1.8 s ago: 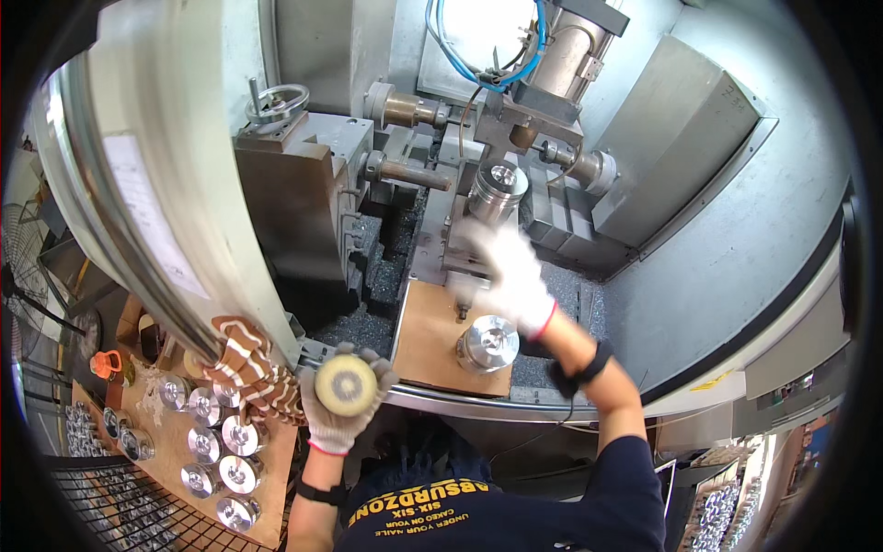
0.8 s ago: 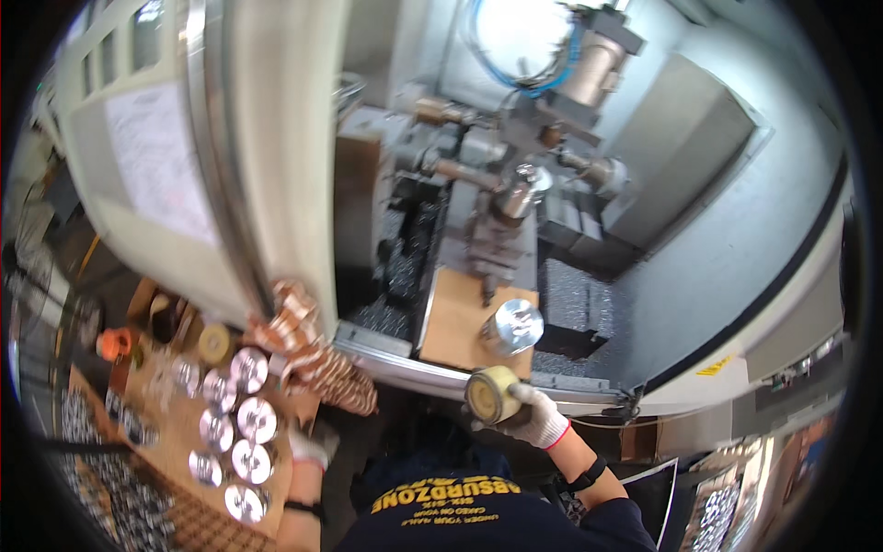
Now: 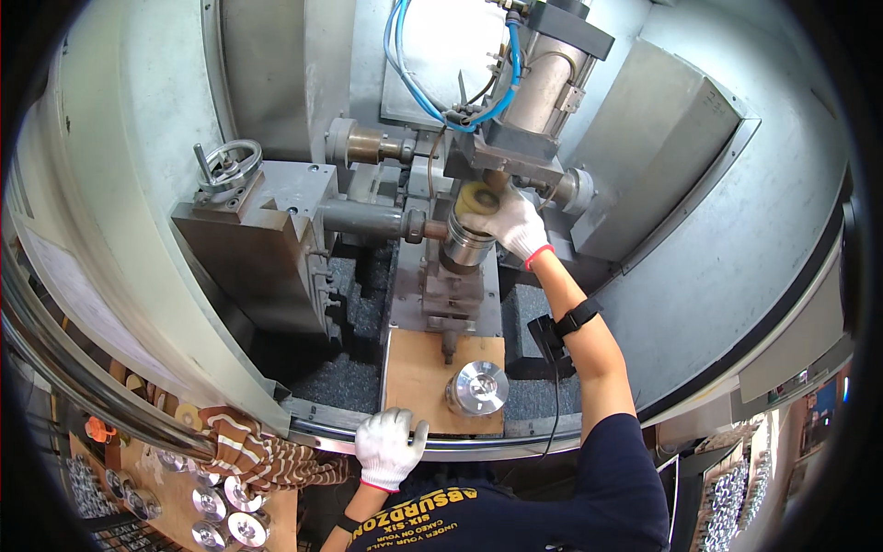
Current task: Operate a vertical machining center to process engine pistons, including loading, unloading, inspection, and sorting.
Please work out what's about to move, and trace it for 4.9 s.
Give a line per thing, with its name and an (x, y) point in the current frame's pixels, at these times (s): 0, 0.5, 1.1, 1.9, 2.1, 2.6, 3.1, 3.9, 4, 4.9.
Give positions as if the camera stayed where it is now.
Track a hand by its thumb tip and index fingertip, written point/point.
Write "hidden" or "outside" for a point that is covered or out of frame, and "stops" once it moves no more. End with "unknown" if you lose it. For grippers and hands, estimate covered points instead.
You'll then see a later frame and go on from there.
aluminium piston: (477, 389) (477, 389) (474, 390) outside outside hidden hidden hidden outside hidden
left hand: (422, 425)/(409, 420) (406, 419)/(397, 400) (454, 401)/(444, 335) outside outside outside unknown
right hand: (462, 219)/(490, 187) (548, 463)/(549, 455) (737, 416)/(730, 416) (449, 496)/(463, 506) outside outside outside outside outside unknown

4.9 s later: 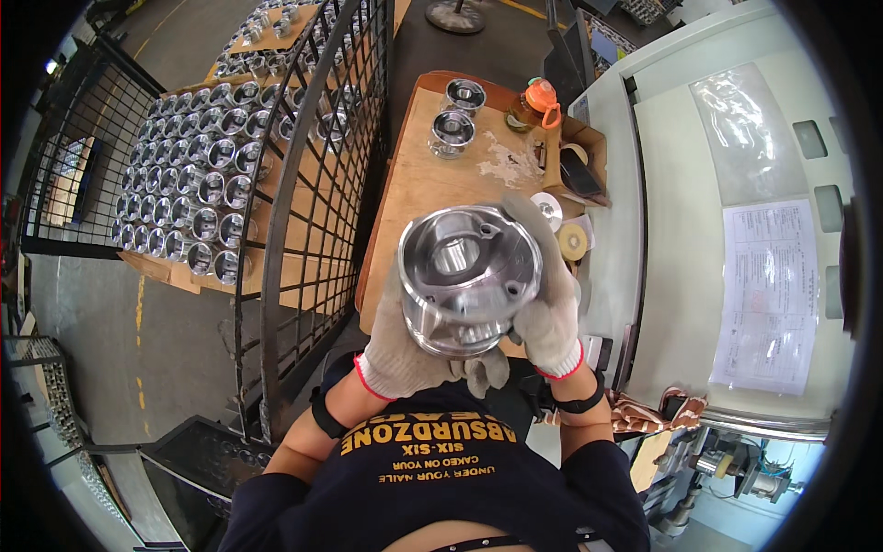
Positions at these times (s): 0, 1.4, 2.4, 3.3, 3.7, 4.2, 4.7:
aluminium piston: (466, 279) (444, 275) (439, 173) stops
aluminium piston: (449, 240) (449, 240) (449, 240) (446, 235) (489, 387) (599, 487) (656, 450)
left hand: (399, 249)/(466, 246) (378, 251)/(441, 263) (394, 330)/(402, 318) (390, 338)/(408, 315) (451, 334)/(493, 342) (585, 472)/(580, 461) (603, 452)/(613, 435)
right hand: (491, 314)/(507, 205) (459, 264)/(450, 258) (454, 176)/(456, 183) (433, 269)/(473, 201) (464, 430)/(541, 356) (594, 504)/(632, 482) (657, 444)/(673, 451)

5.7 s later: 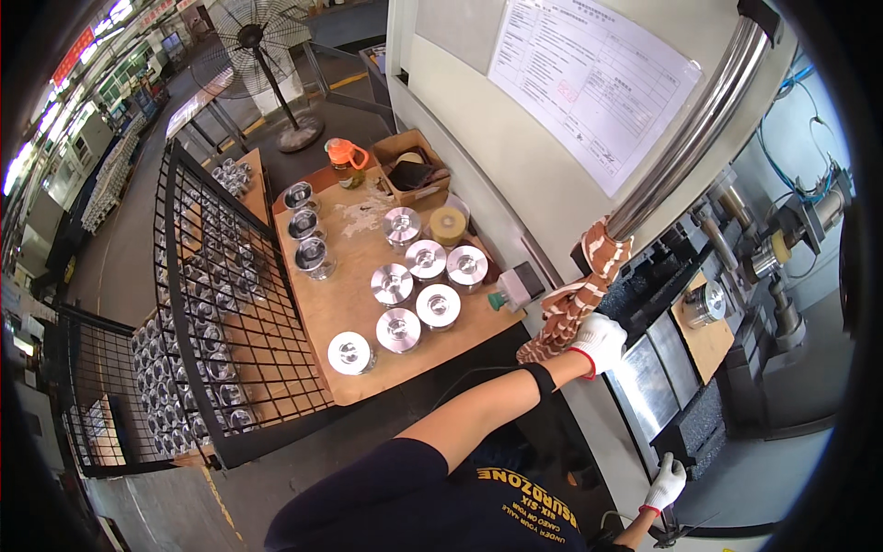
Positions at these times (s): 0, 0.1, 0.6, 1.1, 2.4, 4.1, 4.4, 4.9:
black air blow gun: (671, 531) (671, 531) (671, 531) (671, 531) (720, 534) (697, 491) (677, 520) (670, 534)
left hand: (622, 347)/(609, 346) (620, 346)/(608, 344) (613, 339)/(603, 335) stops
right hand: (671, 453)/(665, 466) (670, 450)/(664, 464) (663, 446)/(661, 458) (663, 444)/(656, 456) (707, 524)/(715, 527) (687, 481)/(686, 494) (669, 513)/(676, 525) (666, 467)/(650, 484)

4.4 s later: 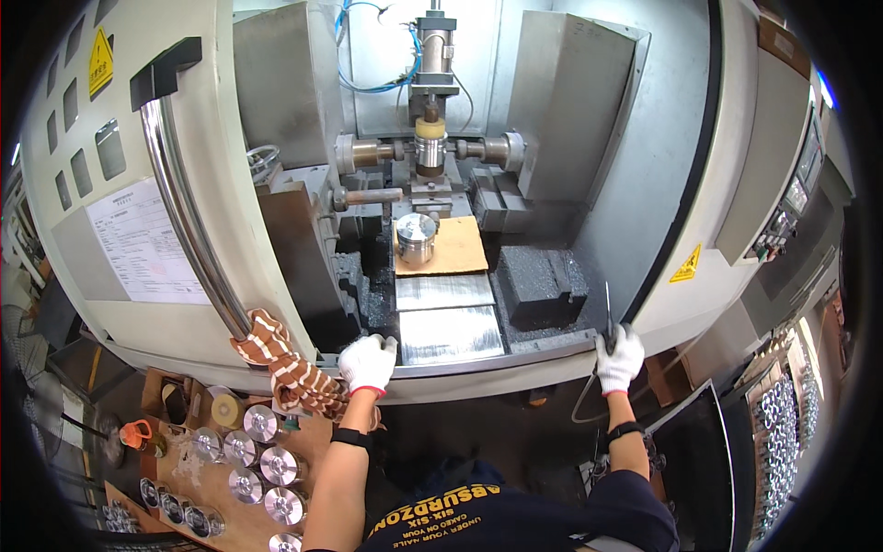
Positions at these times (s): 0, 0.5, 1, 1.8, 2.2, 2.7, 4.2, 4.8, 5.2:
yellow round pressure pad: (430, 128) (430, 128) (430, 128) (430, 128) (430, 128) (430, 128) (584, 287) (520, 332) (426, 421)
aluminium piston: (430, 152) (430, 152) (430, 152) (430, 152) (430, 152) (430, 152) (473, 239) (475, 311) (475, 311)
left hand: (392, 339)/(380, 349) (389, 341)/(377, 349) (384, 335)/(373, 344) (384, 339)/(372, 344) (388, 339)/(376, 348) (387, 345)/(377, 355) (479, 267)/(471, 223) (468, 327)/(492, 343) (378, 403)/(431, 405)
right hand: (601, 336)/(618, 330) (543, 336)/(552, 356) (537, 320)/(548, 336) (537, 323)/(543, 337) (536, 326)/(543, 338) (520, 341)/(532, 350) (574, 334)/(584, 304) (494, 393)/(514, 317) (609, 359)/(622, 355)

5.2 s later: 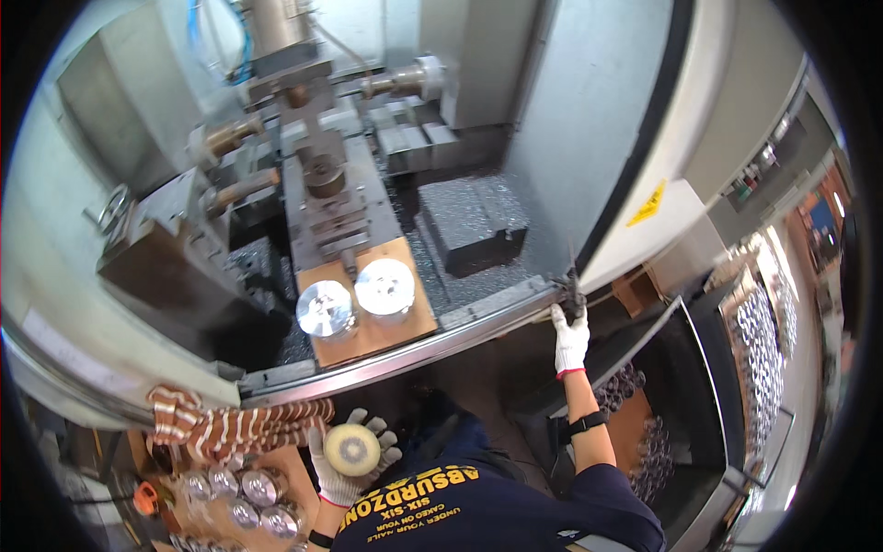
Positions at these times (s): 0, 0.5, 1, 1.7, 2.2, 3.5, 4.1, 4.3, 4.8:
yellow round pressure pad: (352, 450) (324, 449) (266, 404) (251, 380) (249, 380) (257, 380) (313, 410) (337, 409) (370, 377)
aluminium piston: (326, 309) (326, 309) (326, 309) (326, 309) (313, 308) (318, 174) (315, 166) stops
black air blow gun: (571, 294) (500, 212) (434, 191) (466, 310) (566, 295) stops
left hand: (308, 427)/(362, 414) (286, 435)/(333, 407) (239, 397)/(271, 362) (231, 372)/(256, 342) (231, 375)/(255, 345) (232, 381)/(255, 346) (296, 408)/(320, 380) (292, 462)/(313, 441) (263, 465)/(279, 453)
right hand: (559, 305)/(574, 297) (481, 239)/(488, 202) (420, 202)/(429, 181) (436, 324)/(437, 311) (313, 317)/(305, 262) (291, 164)/(296, 135) (334, 442)/(295, 372) (354, 367)/(339, 381) (394, 340)/(367, 350)

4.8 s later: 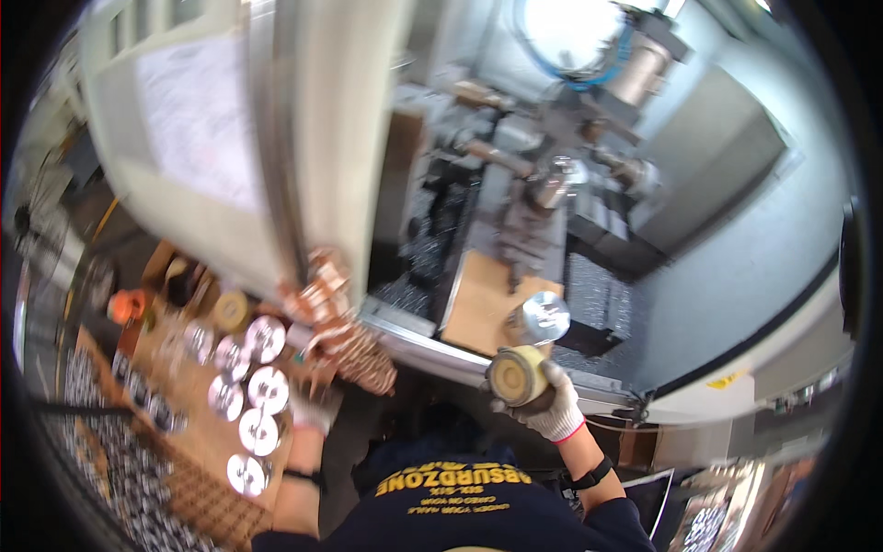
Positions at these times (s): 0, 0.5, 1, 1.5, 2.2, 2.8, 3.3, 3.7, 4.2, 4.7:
yellow round pressure pad: (517, 377) (581, 168) (573, 158) (568, 156) (568, 156) (568, 156) (568, 156) hidden hidden hidden
aluminium piston: (166, 415) (166, 415) (166, 415) (166, 415) (166, 415) (166, 415) (166, 415) (183, 412) (181, 400) (170, 368)
aluminium piston: (538, 319) (538, 319) (538, 319) (538, 319) (542, 336) (392, 508) (302, 549) (314, 514) (343, 535) (377, 544)
aluminium piston: (141, 389) (141, 389) (141, 389) (141, 389) (141, 389) (141, 389) (141, 389) (141, 389) (149, 372) (158, 340)
left hand: (286, 368)/(312, 371) (469, 345)/(463, 333) (469, 338)/(454, 332) (475, 340)/(478, 296) (544, 354)/(517, 305) (423, 516)/(342, 503) (302, 550)/(291, 515) (269, 545)/(278, 520) (325, 544)/(329, 527) outside/(372, 547)
right hand: (551, 361)/(507, 352) (564, 176)/(591, 152) (574, 167)/(606, 154) (632, 421)/(630, 424) (684, 418)/(673, 431) (392, 485)/(373, 488) outside/(274, 544) (173, 410)/(161, 412) (171, 387)/(150, 385) (158, 358)/(148, 348)

